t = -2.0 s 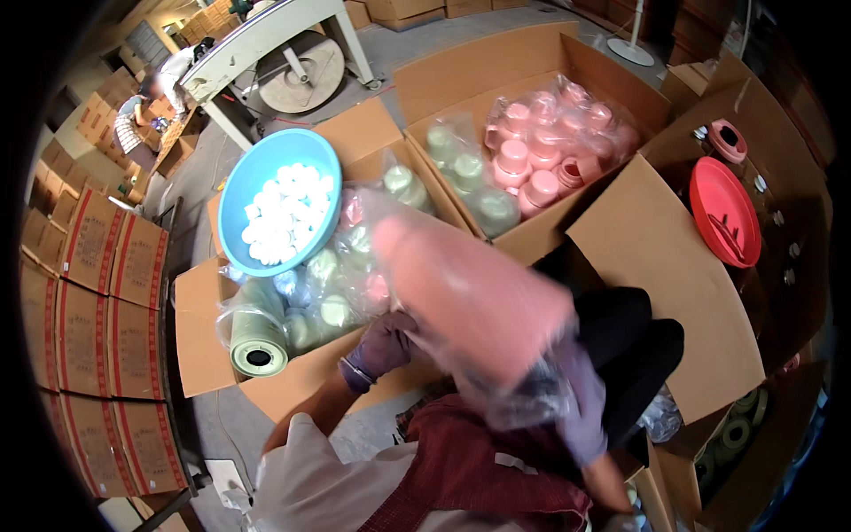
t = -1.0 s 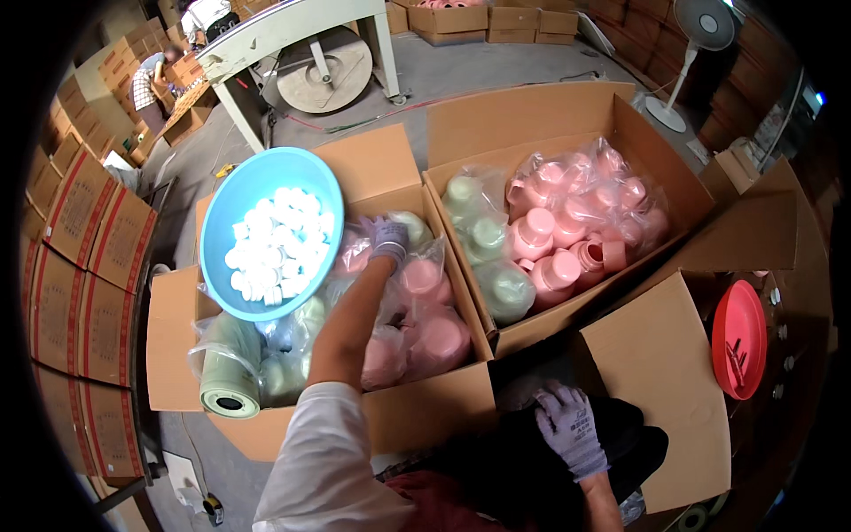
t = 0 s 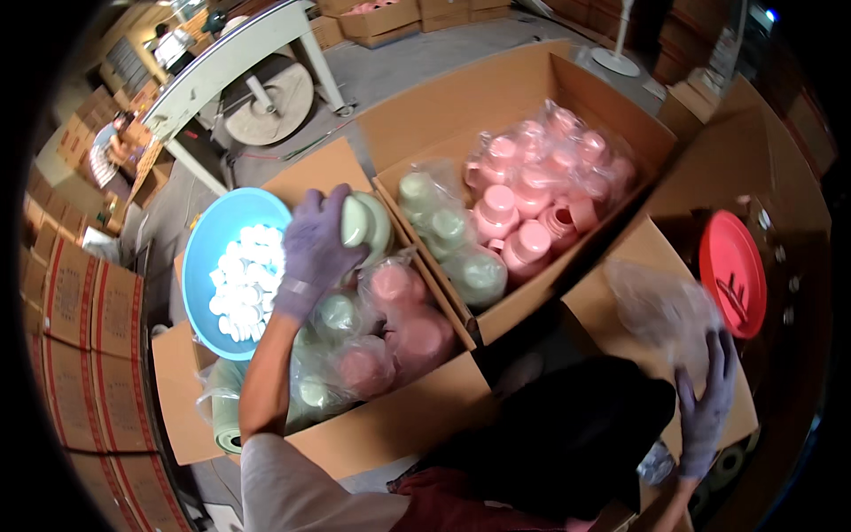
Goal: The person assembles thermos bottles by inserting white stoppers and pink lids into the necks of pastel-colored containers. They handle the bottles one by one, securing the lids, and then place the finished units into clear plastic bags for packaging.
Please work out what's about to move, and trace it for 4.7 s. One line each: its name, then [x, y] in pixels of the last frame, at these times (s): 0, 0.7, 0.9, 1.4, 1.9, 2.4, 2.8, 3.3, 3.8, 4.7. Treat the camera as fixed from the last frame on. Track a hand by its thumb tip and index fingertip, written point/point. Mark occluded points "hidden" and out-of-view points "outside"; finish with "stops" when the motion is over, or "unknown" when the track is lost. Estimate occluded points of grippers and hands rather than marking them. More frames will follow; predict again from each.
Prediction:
green thermos shell: [371, 231] [692, 441] [649, 456] [647, 423] [636, 454] [612, 488] [522, 465] [639, 466] [655, 414] [615, 482]
green cup lid: [351, 221] [696, 300] [738, 274] [733, 281] stops
clear plastic bag: [662, 309] [517, 329] stops
silver glass liner: [786, 313] [786, 313] [786, 313] [798, 323] [815, 339] [725, 393] [700, 436] [666, 479] [694, 436] [647, 457]
left hand: [359, 248]/[346, 194] [700, 315]/[699, 274] [726, 291]/[747, 258] [682, 426]/[698, 418] [710, 389]/[723, 361] [733, 353]/[737, 294] [501, 416]/[515, 389] [614, 365]/[626, 341] [610, 387]/[619, 370] [631, 447]/[644, 445]
right hand: [674, 377]/[709, 335] [735, 450]/[733, 435] [699, 438]/[701, 434] [771, 310]/[783, 306] [798, 372]/[812, 368] [677, 448]/[691, 425] outside/[584, 507] outside/[745, 479] [707, 469]/[757, 411] [696, 481]/[695, 480]

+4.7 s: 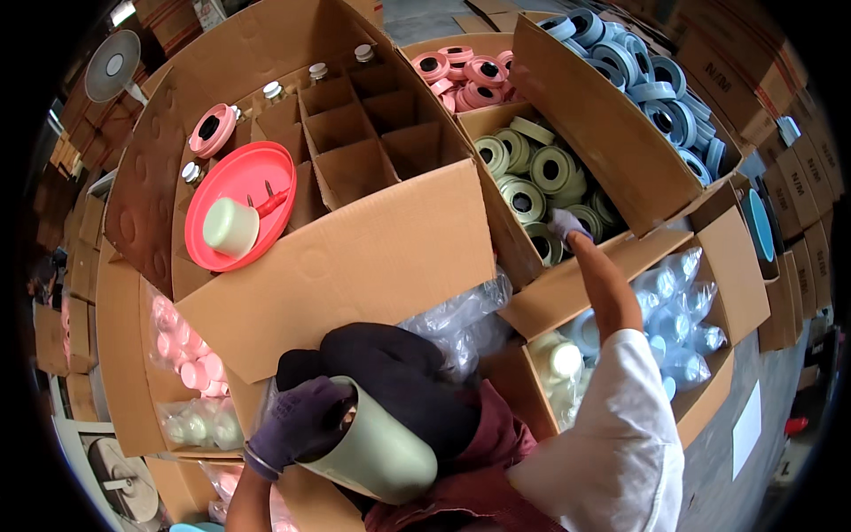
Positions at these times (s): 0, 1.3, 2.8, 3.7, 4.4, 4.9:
green thermos shell: [372, 446] [350, 469] [350, 469] [431, 476] [404, 434] [388, 459]
silver glass liner: [346, 415] [323, 432] [323, 432] hidden hidden hidden
green thermos base: hidden [219, 352] [295, 378] [496, 420] [499, 406] [466, 401]
left hand: [346, 412]/[352, 395] [205, 391]/[219, 337] [307, 438]/[287, 406] [378, 437]/[378, 417] [396, 460]/[395, 453] [343, 435]/[346, 421]
right hand: [550, 219]/[552, 217] [247, 362]/[217, 328] [324, 320]/[324, 323] [460, 428]/[436, 391] [474, 347]/[439, 353] [455, 403]/[422, 344]

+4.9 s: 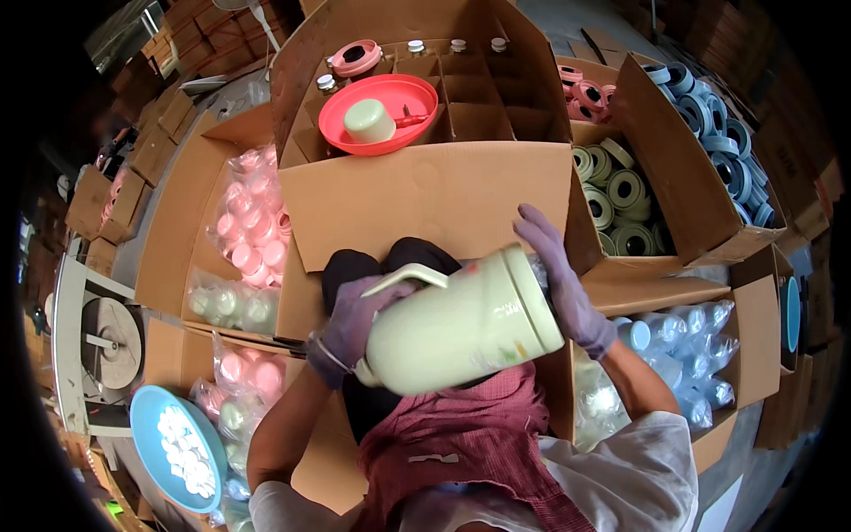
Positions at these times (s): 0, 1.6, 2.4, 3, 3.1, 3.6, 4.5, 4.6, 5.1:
green thermos shell: [452, 326] [261, 218] [257, 228] [347, 310] [344, 311] [358, 295] [437, 352] stops
green cup lid: [368, 121] [372, 140] [350, 285] hidden hidden hidden [416, 266] stops
clear plastic bag: hidden hidden hidden hidden hidden hidden [344, 311] [321, 298] [334, 185]
green thermos base: [533, 298] [207, 204] [190, 188] [375, 268] [384, 280] [421, 266] hidden hidden hidden
red two-pronged wrench: [411, 118] [411, 118] [411, 118] [376, 221] [397, 246] [458, 235] [370, 123] stops
left hand: [410, 305]/[416, 295] [264, 257]/[276, 231] [287, 281]/[284, 263] [304, 304]/[307, 294] [308, 288]/[319, 281] [299, 282]/[293, 269] [323, 325]/[324, 318] [293, 283]/[301, 273] [285, 272]/[267, 236]
right hand: [529, 287]/[514, 240] [359, 169]/[350, 108] [384, 168]/[386, 175] [368, 239]/[364, 230] [394, 260]/[384, 261] [434, 255]/[437, 253] [345, 222]/[342, 202] [336, 242]/[338, 223] [350, 98]/[334, 116]

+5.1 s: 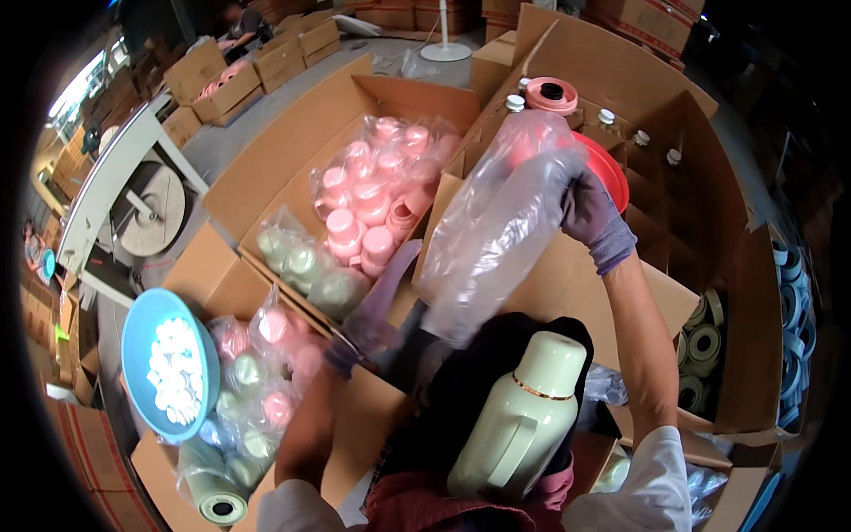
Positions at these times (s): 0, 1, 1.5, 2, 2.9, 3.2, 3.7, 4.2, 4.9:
green thermos shell: [513, 436] [510, 420] [485, 440] [304, 205] [315, 214] stops
green cup lid: [551, 364] [542, 350] [503, 363] [238, 221] [310, 202] stops
clear plastic bag: [499, 226] [512, 403] [493, 408] [288, 214] [314, 210] stops
pink cup lid: [340, 225] [340, 225] [340, 225] [342, 223] [346, 220] [406, 255] [584, 179] stops
pink thermos shell: [344, 245] [344, 245] [344, 245] [344, 245] [344, 245] [344, 245] [344, 242] [323, 208] [478, 390]
left hand: [421, 298]/[417, 247] [449, 497]/[459, 489] [452, 427]/[448, 408] [300, 260]/[300, 256] [350, 226]/[335, 200] [398, 254]/[377, 207] [350, 245]/[338, 236] [245, 223]/[254, 210] [458, 274]/[461, 277]
right hand: [566, 154]/[539, 161] [541, 432]/[551, 421] [523, 501]/[520, 489] [433, 335]/[420, 316] [435, 353]/[428, 341] [422, 288]/[430, 259] [583, 201]/[589, 187] [631, 158]/[636, 153] [654, 161]/[669, 150]

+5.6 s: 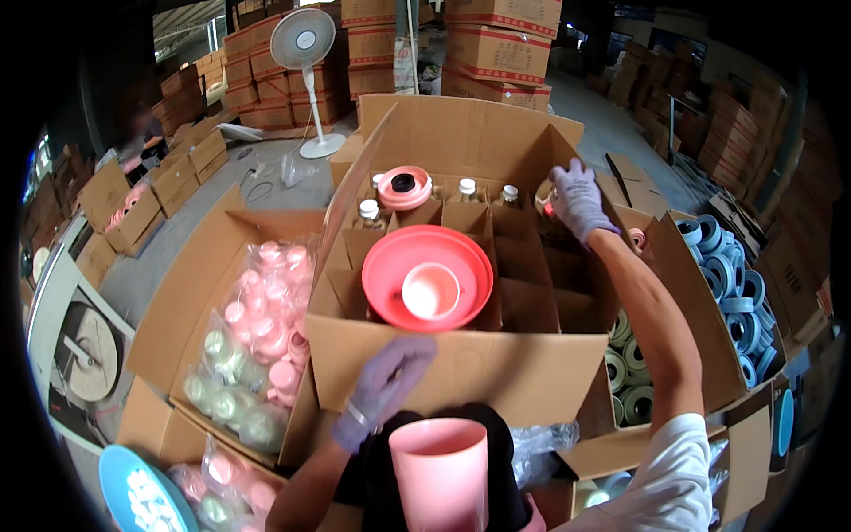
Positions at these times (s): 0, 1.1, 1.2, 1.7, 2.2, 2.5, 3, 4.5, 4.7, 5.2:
pink thermos shell: [440, 476] [440, 476] [440, 476] [390, 508] [354, 488] [360, 494] [353, 491] [351, 509] [359, 504] [362, 511]
silver glass liner: [552, 199] [406, 394] [406, 390] [324, 467] [402, 514] outside [398, 524] outside outside outside
left hand: [414, 366]/[420, 350] [320, 365]/[344, 341] [319, 365]/[337, 338] [307, 465]/[314, 453] [343, 507]/[344, 485] [360, 516]/[356, 487] [356, 513]/[352, 489] unknown
right hand: [557, 194]/[552, 178] [486, 413]/[502, 399] [479, 418]/[494, 399] outside outside/[393, 501] outside/[396, 508] [401, 525]/[397, 510] [402, 528]/[401, 514] [419, 518]/[429, 504] [444, 530]/[449, 516]

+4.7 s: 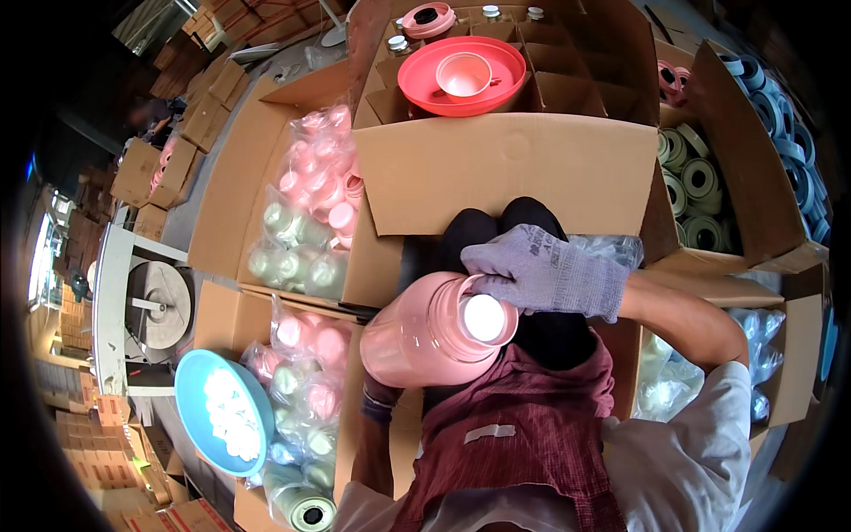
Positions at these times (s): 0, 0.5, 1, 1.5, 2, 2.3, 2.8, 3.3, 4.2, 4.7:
pink thermos shell: [428, 332] [446, 335] [460, 307] [518, 247] [498, 176] [441, 139] [477, 188] [482, 259] [502, 314] [498, 315]
silver glass liner: [481, 318] [503, 328] [524, 303] [580, 274] [578, 167] [528, 162] [513, 195] [573, 293] [534, 301] [519, 304]
right hand: [475, 288]/[487, 274] [504, 305]/[510, 291] [521, 273]/[537, 263] [591, 242]/[596, 221] [529, 188]/[552, 113] [489, 192]/[487, 125] [503, 265]/[496, 108] [532, 322]/[560, 237] [520, 315]/[498, 283] [469, 163]/[453, 136]

